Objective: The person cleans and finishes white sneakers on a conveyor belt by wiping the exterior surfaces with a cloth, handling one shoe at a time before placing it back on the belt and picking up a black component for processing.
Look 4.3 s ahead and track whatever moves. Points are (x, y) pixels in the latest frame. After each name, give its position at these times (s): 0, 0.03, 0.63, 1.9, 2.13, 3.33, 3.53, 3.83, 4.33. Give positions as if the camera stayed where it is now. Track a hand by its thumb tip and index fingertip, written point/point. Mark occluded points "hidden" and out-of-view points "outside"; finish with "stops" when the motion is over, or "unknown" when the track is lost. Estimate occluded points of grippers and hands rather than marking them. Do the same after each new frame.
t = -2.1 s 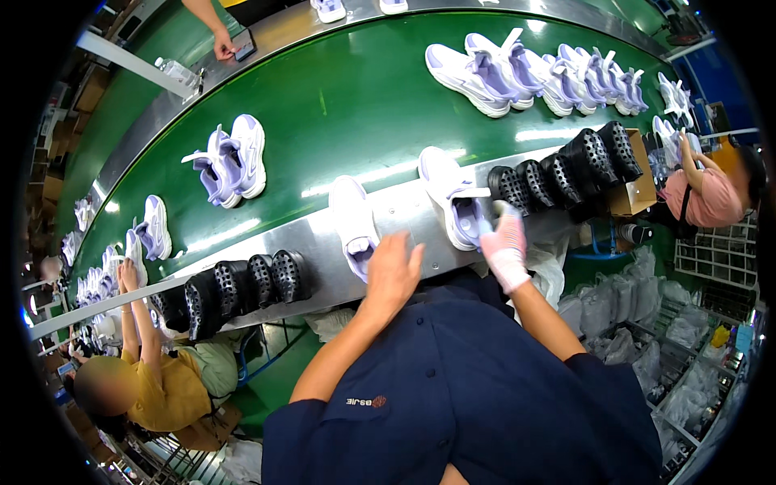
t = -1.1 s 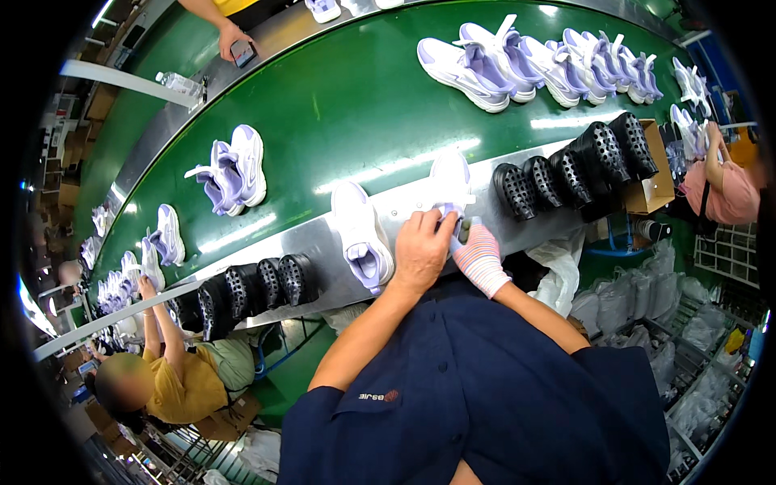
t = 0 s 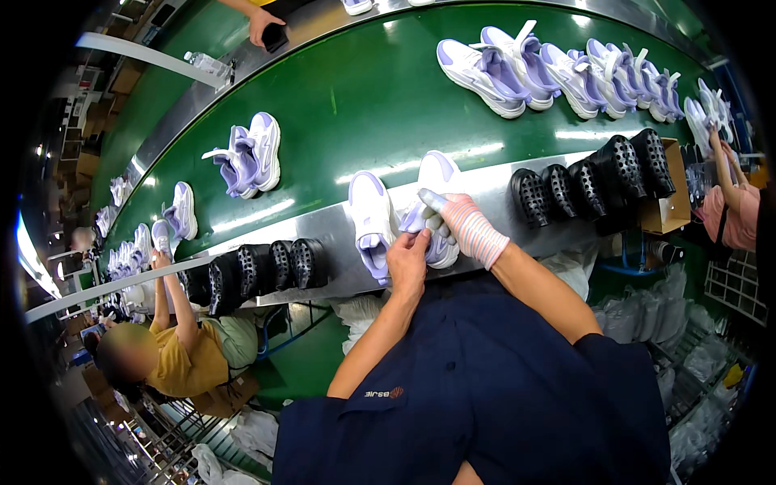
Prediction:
white and lavender sneaker: (372, 224) (372, 224) (372, 224) (372, 224) (372, 224) (378, 213) (375, 216) (373, 217) (302, 143)
white and lavender sneaker: (433, 204) (433, 205) (433, 208) (450, 206) (446, 208) (413, 202) (413, 202) (410, 201) (343, 132)
white and lavender sneaker: (479, 79) (479, 79) (479, 79) (479, 79) (479, 79) (479, 79) (479, 79) (479, 79) (454, 72)
white and lavender sneaker: (518, 68) (518, 68) (518, 68) (518, 68) (518, 68) (518, 68) (518, 68) (518, 68) (498, 56)
left hand: (425, 231)/(427, 233) (425, 231)/(427, 233) (424, 229)/(427, 238) (441, 233)/(428, 227) (439, 239)/(428, 230) (393, 240)/(390, 244) (398, 269)/(397, 249) (431, 269)/(427, 245) (340, 178)/(329, 156)
right hand: (422, 198)/(426, 217) (417, 196)/(421, 216) (443, 215)/(448, 219) (457, 236)/(462, 220) (456, 236)/(466, 220) (402, 226)/(399, 218) (431, 215)/(427, 189) (443, 227)/(444, 213) (497, 123)/(491, 99)

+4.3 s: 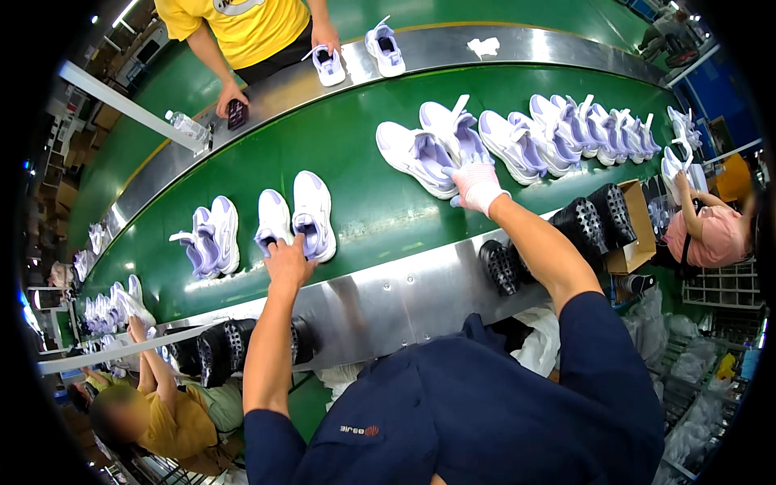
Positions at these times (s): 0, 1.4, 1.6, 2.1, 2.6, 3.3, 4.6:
white and lavender sneaker: (274, 223) (256, 239) stops
white and lavender sneaker: (313, 216) (292, 223) stops
white and lavender sneaker: (416, 159) (385, 279) stops
white and lavender sneaker: (457, 139) (430, 266) (430, 266) (430, 266) (425, 254) (446, 248) (433, 257)
black perforated shoe insert: (612, 211) (621, 210) (620, 210) (475, 317) (454, 297) (456, 264) hidden
left hand: (312, 261)/(301, 239) (367, 325)/(356, 313) (395, 319)/(391, 304) (473, 309)/(464, 273) (430, 260)/(428, 251) (449, 279)/(431, 251) (199, 371)/(183, 379)
right hand: (458, 197)/(452, 173) (618, 230)/(640, 225) (620, 233)/(637, 224) (497, 341)/(507, 324) (471, 301)/(486, 302) (462, 269)/(467, 267) (415, 340)/(416, 337)

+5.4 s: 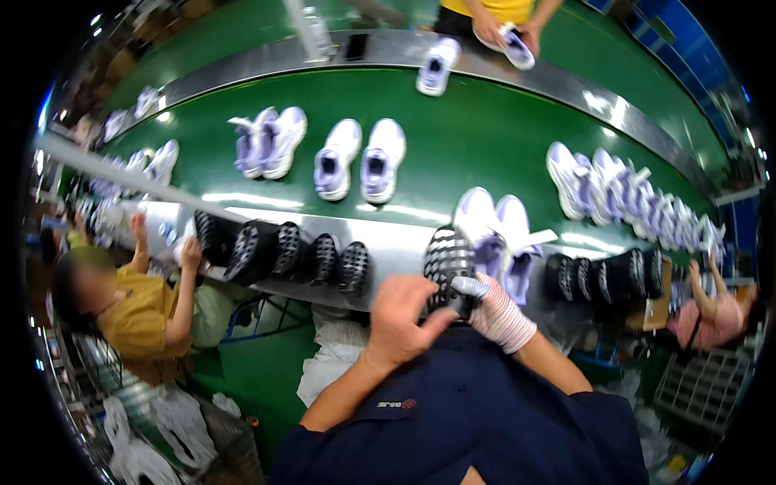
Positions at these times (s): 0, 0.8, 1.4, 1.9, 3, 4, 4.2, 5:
white and lavender sneaker: (480, 228) (486, 230) (466, 237) (467, 250) (459, 152) (445, 153) stops
white and lavender sneaker: (566, 179) (566, 179) (566, 179) (566, 179) (566, 179) (500, 247) (497, 260) (497, 260)
white and lavender sneaker: (590, 188) (590, 188) (590, 188) (590, 188) (587, 184) (589, 251) (615, 259) (615, 259)
black perforated shoe insert: (450, 264) (491, 291) (476, 260) hidden hidden hidden hidden hidden
left hand: (445, 311)/(434, 283) (488, 251)/(475, 237) (477, 256)/(482, 248) (470, 285)/(453, 247) (479, 196)/(485, 172) (488, 279)/(493, 240) (445, 277)/(435, 241) (564, 297)/(561, 273)
right hand: (457, 280)/(442, 273) (500, 314)/(516, 320) (473, 282)/(475, 278) (521, 287)/(526, 285) (587, 222)/(583, 206) (500, 289)/(505, 279) (555, 294)/(562, 286) (570, 330)/(575, 315)

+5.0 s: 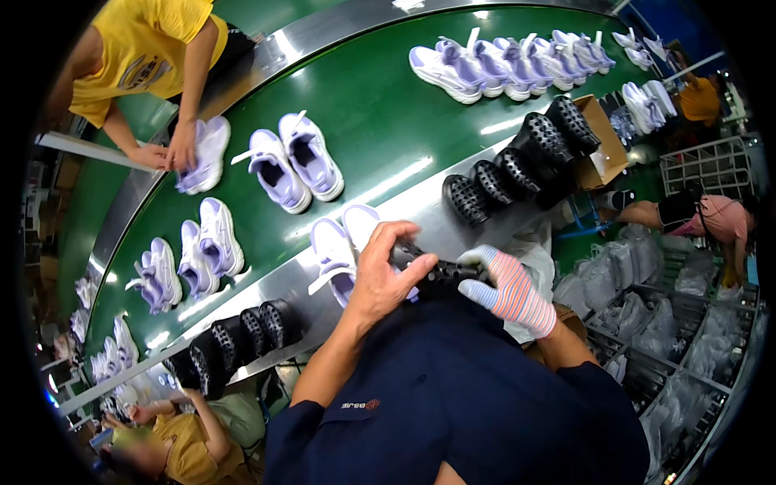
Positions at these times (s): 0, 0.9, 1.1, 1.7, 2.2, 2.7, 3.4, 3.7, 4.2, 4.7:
white and lavender sneaker: (335, 258) (335, 258) (335, 258) (361, 240) (362, 249) (362, 249) (373, 226) stops
white and lavender sneaker: (363, 228) (402, 231) (402, 228) (406, 215) (397, 220) (413, 211) stops
black perforated shoe insert: (430, 269) (417, 240) (418, 235) hidden hidden hidden hidden hidden hidden hidden
black perforated shoe insert: hidden hidden hidden (209, 364) (209, 364) (348, 266) (409, 273) (399, 256) (394, 248) (390, 242)
left hand: (426, 257)/(408, 231) (411, 255)/(390, 217) (413, 242)/(385, 212) (378, 264)/(371, 256) (242, 364)/(227, 371) (372, 315)/(347, 305) (374, 259)/(361, 255) (375, 231)/(366, 223) (373, 237)/(371, 230) (390, 253)/(354, 229)
right hand: (460, 287)/(462, 260) (428, 253)/(439, 234) (422, 239)/(431, 237) (416, 229)/(432, 221) (404, 265)/(409, 258) (352, 284)/(345, 278) (420, 292)/(446, 278) (412, 268)/(433, 257) (392, 251)/(395, 246) (392, 240)/(398, 225)

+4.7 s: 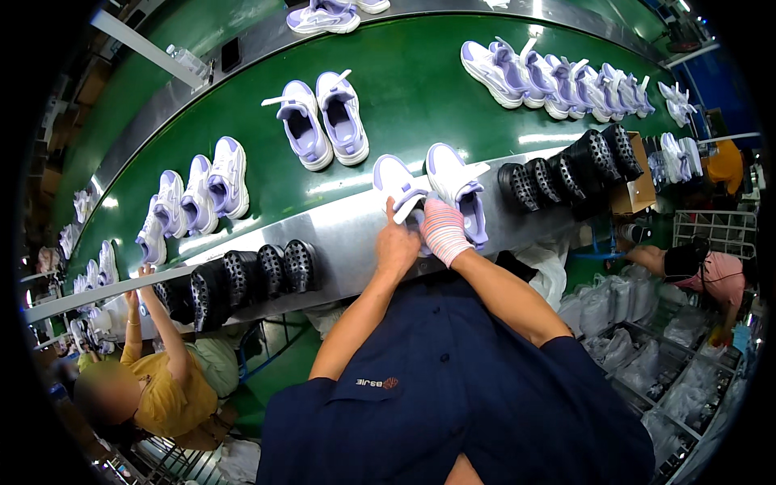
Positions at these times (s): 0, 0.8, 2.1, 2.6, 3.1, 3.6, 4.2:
white and lavender sneaker: (401, 198) (406, 184) (386, 100) stops
white and lavender sneaker: (457, 193) (449, 187) (425, 94) stops
white and lavender sneaker: (491, 74) (491, 74) (459, 195) (448, 195) stops
white and lavender sneaker: (518, 73) (518, 73) (519, 161) (581, 158) (581, 158) (492, 191) (486, 193)
black perforated shoe insert: (416, 218) (409, 190) hidden hidden hidden hidden hidden
black perforated shoe insert: hidden hidden hidden hidden (546, 204) (485, 246) (483, 210)
left hand: (414, 229)/(384, 196) (449, 236)/(440, 221) (456, 205)/(424, 172) (388, 216)/(383, 197) (521, 235)/(527, 193) (459, 222)/(449, 192) (477, 217)/(462, 176)
right hand: (419, 217)/(429, 204) (477, 212)/(480, 203) (477, 233)/(490, 225) (579, 207)/(598, 199) (570, 235)/(580, 213) (501, 267)/(518, 264) (489, 217)/(496, 213)

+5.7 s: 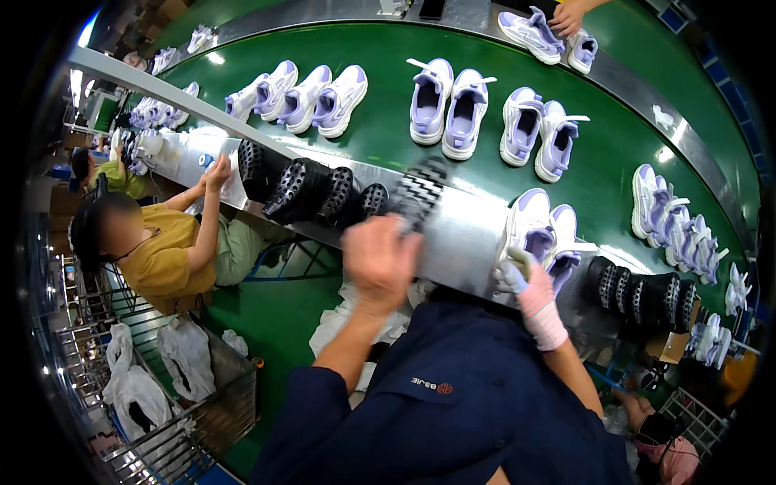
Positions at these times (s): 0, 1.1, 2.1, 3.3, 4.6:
white and lavender sneaker: (525, 236) (534, 235) (534, 235) (534, 235) (542, 236)
black perforated shoe insert: (416, 198) (506, 237) (559, 273) (543, 304) (549, 268)
black perforated shoe insert: hidden hidden (380, 191) (409, 219) (409, 219)
left hand: (409, 236)/(392, 219) (494, 218)/(495, 209) (388, 223)/(375, 200) (556, 268)/(555, 251) (552, 259)/(550, 252)
right hand: (505, 266)/(509, 254) (512, 266)/(522, 254) (579, 299)/(564, 290) (544, 312)/(547, 310) (552, 286)/(556, 291)

